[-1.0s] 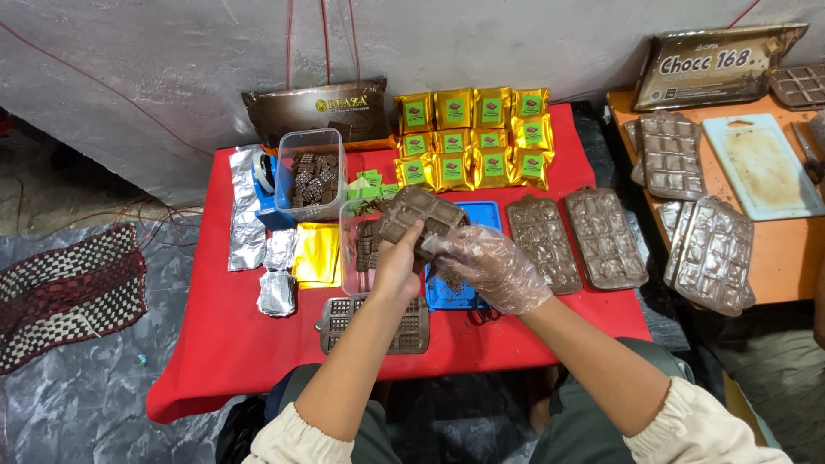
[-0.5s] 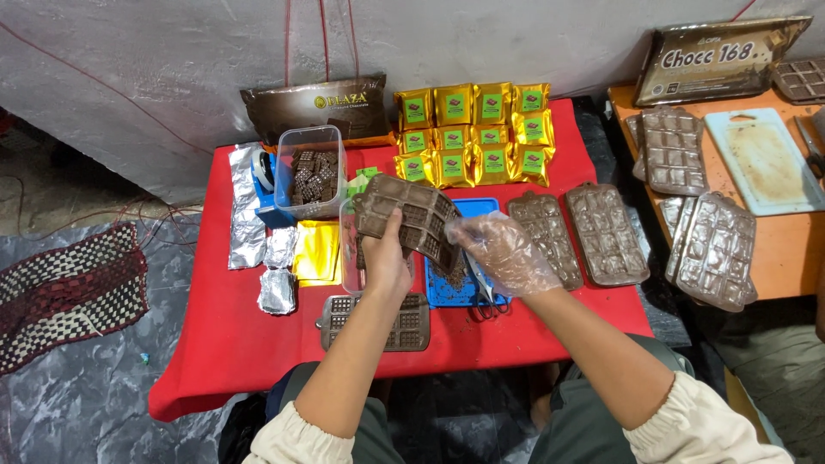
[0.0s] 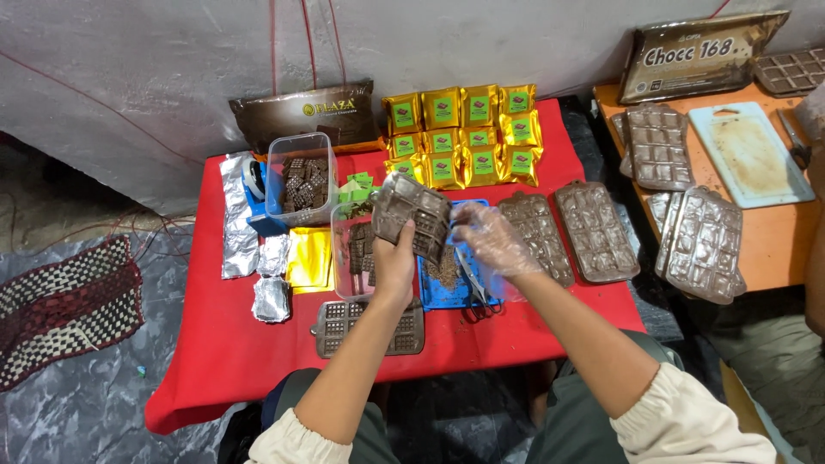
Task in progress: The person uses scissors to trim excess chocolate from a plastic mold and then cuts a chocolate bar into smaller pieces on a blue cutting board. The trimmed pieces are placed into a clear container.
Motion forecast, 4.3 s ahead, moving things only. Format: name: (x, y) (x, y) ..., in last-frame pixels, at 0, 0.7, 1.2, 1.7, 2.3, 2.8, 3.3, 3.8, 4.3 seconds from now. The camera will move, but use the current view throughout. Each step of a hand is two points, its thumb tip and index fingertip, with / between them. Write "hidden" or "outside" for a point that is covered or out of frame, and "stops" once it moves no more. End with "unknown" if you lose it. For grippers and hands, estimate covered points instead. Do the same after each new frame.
left hand: (408, 225)/(401, 219) (402, 222)/(394, 219) (394, 228)/(379, 227) (388, 225)/(383, 227) (385, 219)/(385, 221) (394, 214)/(387, 212) (392, 218)/(387, 217) (397, 213)/(387, 213) (424, 218)/(411, 211)
right hand: (443, 233)/(446, 225) (443, 213)/(456, 202) (458, 213)/(451, 217) (443, 227)/(442, 179) (448, 220)/(441, 208) (455, 220)/(447, 225) (433, 233)/(438, 216) (443, 218)/(444, 209) (440, 217)/(450, 210)

